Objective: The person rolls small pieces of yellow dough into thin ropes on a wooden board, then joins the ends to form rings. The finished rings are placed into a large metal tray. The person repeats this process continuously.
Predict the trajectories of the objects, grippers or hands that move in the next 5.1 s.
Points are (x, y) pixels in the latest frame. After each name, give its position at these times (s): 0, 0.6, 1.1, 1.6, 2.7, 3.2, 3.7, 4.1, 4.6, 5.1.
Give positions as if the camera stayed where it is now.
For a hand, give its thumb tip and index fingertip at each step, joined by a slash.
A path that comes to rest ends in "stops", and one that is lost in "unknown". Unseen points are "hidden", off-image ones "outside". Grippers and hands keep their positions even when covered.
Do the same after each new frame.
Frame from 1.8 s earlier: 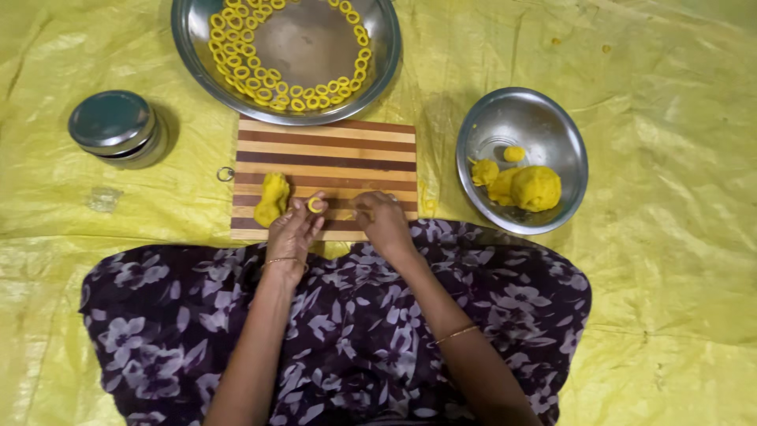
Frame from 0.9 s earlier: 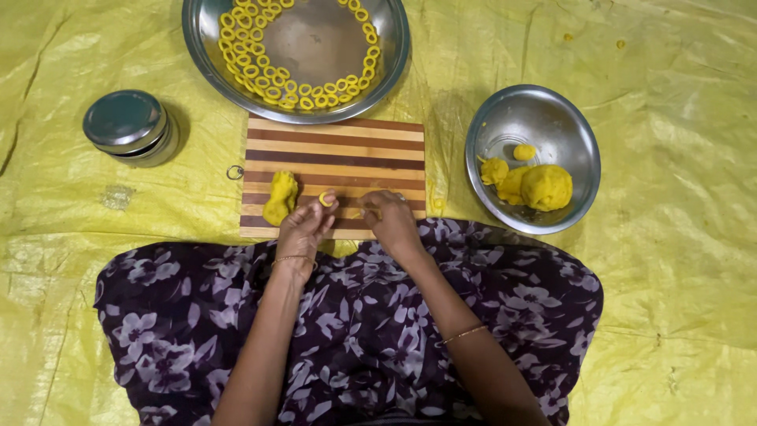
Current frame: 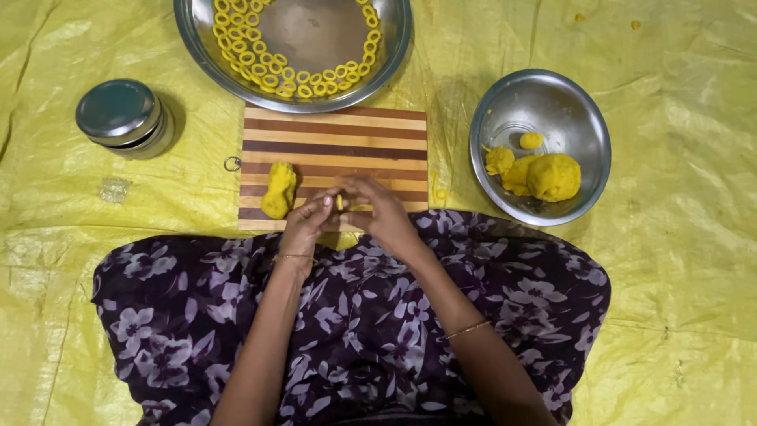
elongated lump of yellow dough: (279, 191) (279, 191) (279, 191) (279, 191) (279, 191) (279, 191) (302, 192) (308, 213) (315, 214) (268, 185)
left hand: (331, 201)/(340, 195) (335, 205)/(339, 205) (332, 201)/(335, 200) (327, 194)/(327, 193) (346, 54)/(345, 52) (309, 170)/(290, 142) (310, 186)/(294, 158) (312, 208)/(323, 177) (329, 210)/(336, 198) (288, 183)/(269, 160)
right hand: (342, 219)/(339, 182) (337, 215)/(331, 195) (340, 214)/(337, 192) (352, 195)/(355, 176) (348, 200)/(348, 187) (368, 184)/(364, 173) (347, 202)/(343, 177) (337, 221)/(329, 194) (348, 209)/(342, 203) (375, 194)/(375, 182)

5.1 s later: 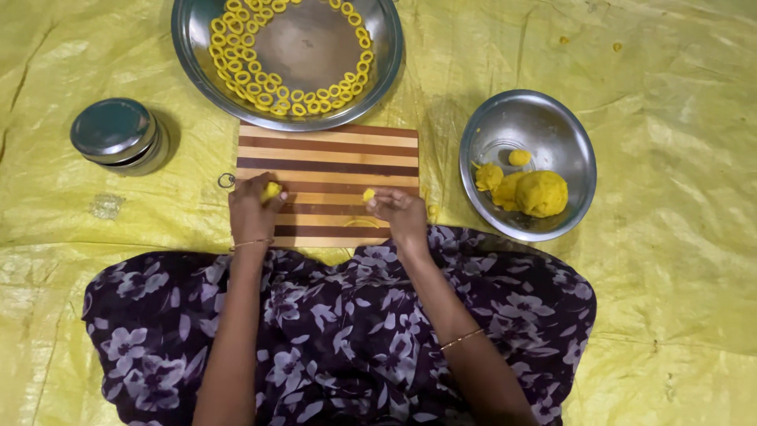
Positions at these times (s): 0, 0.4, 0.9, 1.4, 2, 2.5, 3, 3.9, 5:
elongated lump of yellow dough: (269, 195) (255, 209) stops
small piece of yellow dough: (369, 195) (358, 222) (354, 224) (347, 222) (337, 215) hidden hidden (349, 235) (349, 236)
left hand: (288, 192)/(269, 170) (296, 191)/(295, 177) (314, 207)/(316, 192) (340, 220)/(341, 208) (332, 213)/(336, 202) (334, 205)/(344, 195) (382, 223)/(366, 185) (369, 264)/(350, 217) (363, 262)/(361, 216)
right hand: (372, 203)/(373, 191) (368, 222)/(365, 220) (356, 224)/(365, 217) (352, 221)/(350, 212) (351, 217)/(342, 210) (387, 181)/(389, 169) (409, 174)/(411, 164) (417, 174)/(417, 164) (411, 182)/(412, 169)

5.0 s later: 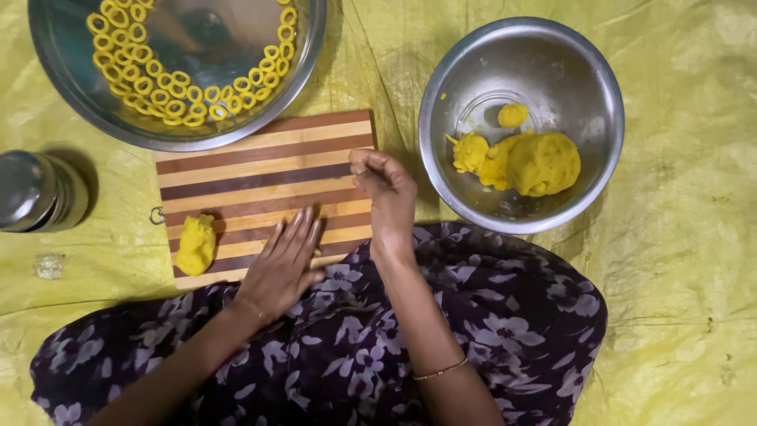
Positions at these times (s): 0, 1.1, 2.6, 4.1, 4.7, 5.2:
small piece of yellow dough: (305, 247) (287, 263) (302, 210) hidden (292, 239) hidden
left hand: (328, 274)/(318, 219) (297, 299)/(294, 242) (315, 246)/(292, 190) (380, 124)/(355, 75) (302, 299)/(294, 245) (362, 180)/(353, 126)

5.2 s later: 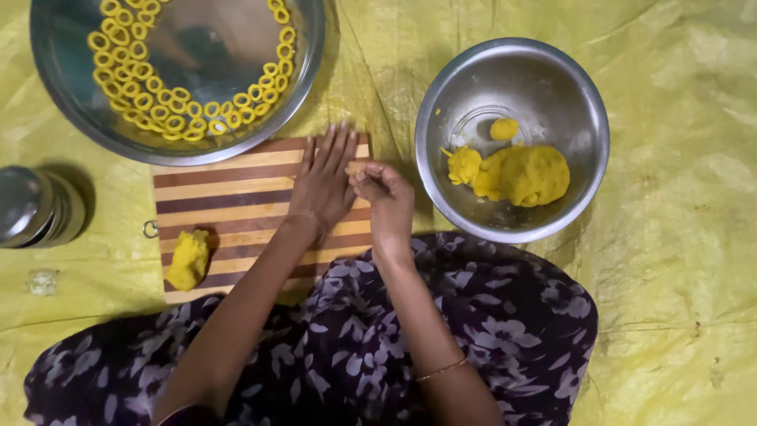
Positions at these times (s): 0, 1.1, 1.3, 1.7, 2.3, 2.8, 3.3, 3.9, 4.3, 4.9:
small piece of yellow dough: hidden (318, 217) (320, 219) (323, 225) (305, 242) (295, 240) (293, 241) (297, 226) (287, 241) (286, 238)
left hand: (359, 185)/(350, 134) (334, 230)/(321, 183) (356, 161)/(339, 114) (342, 239)/(322, 191) (263, 259)/(264, 243) (262, 248)/(266, 235) (284, 251)/(280, 229) (296, 246)/(301, 237) (291, 249)/(286, 238) (290, 249)/(285, 237)
right hand: (361, 177)/(357, 167) (359, 179)/(355, 172) (359, 180)/(355, 172) (364, 184)/(361, 175) (335, 252)/(332, 241) (331, 241)/(329, 237) (290, 253)/(289, 239) (309, 229)/(304, 220) (303, 252)/(299, 244) (302, 252)/(299, 244)

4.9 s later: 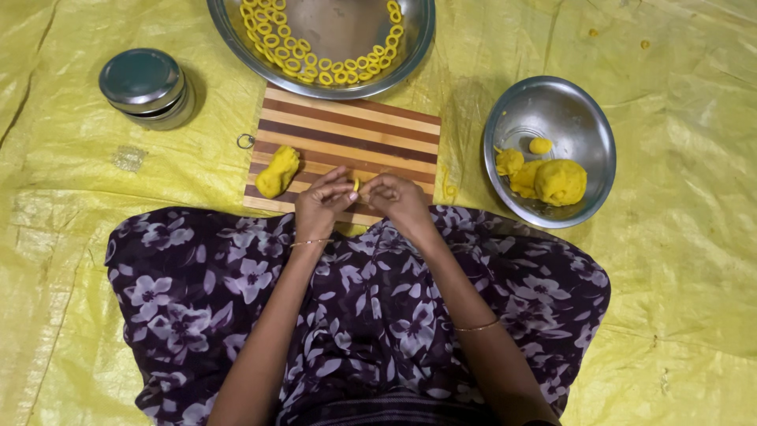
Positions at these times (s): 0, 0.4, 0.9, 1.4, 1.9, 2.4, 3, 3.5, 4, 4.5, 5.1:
small piece of yellow dough: (356, 185) (356, 186) (361, 189) (364, 191) (356, 187) (340, 186) (332, 185) (332, 176) (330, 184) (333, 184) (340, 179)
left hand: (355, 196)/(354, 185) (353, 195)/(352, 183) (358, 198)/(358, 184) (359, 201)/(360, 187) (357, 192)/(357, 187) (333, 185)/(340, 184) (317, 175)/(338, 177) (332, 185)/(335, 180) (320, 174)/(330, 189) (332, 186)/(335, 188) (325, 187)/(330, 185)
right hand: (368, 199)/(365, 193) (367, 196)/(366, 186) (373, 193)/(372, 183) (376, 190)/(374, 183) (394, 180)/(386, 173) (379, 194)/(375, 184) (378, 194)/(376, 184) (378, 195)/(375, 185) (377, 196)/(375, 186) (377, 194)/(374, 185) (380, 185)/(378, 175)

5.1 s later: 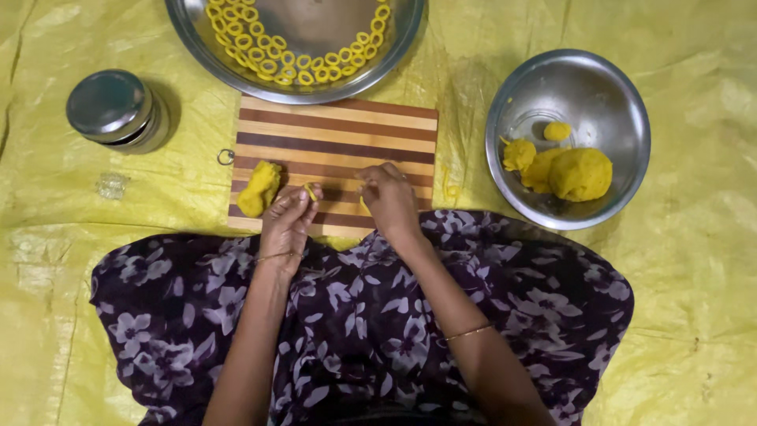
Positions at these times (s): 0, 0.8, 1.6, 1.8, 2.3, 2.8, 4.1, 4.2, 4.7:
elongated lump of yellow dough: (258, 189) (258, 189) (258, 189) (258, 189) (258, 189) hidden (298, 254) (297, 254) (305, 237)
small piece of yellow dough: (311, 192) (324, 198) (347, 49) (353, 51) (357, 53) (367, 34) hidden hidden hidden
left hand: (304, 195)/(310, 192) (307, 198)/(309, 196) (335, 51)/(327, 52) (341, 49)/(336, 48) (339, 49)/(342, 47) (286, 170)/(277, 149) (319, 236)/(323, 197) (321, 238)/(323, 198) (327, 227)/(329, 195)
right hand: (364, 187)/(361, 176) (363, 189)/(362, 179) (360, 202)/(359, 194) (357, 211)/(358, 200) (360, 214)/(355, 205) (359, 197)/(359, 187) (330, 249)/(319, 233) (328, 246)/(319, 235) (338, 230)/(334, 223)

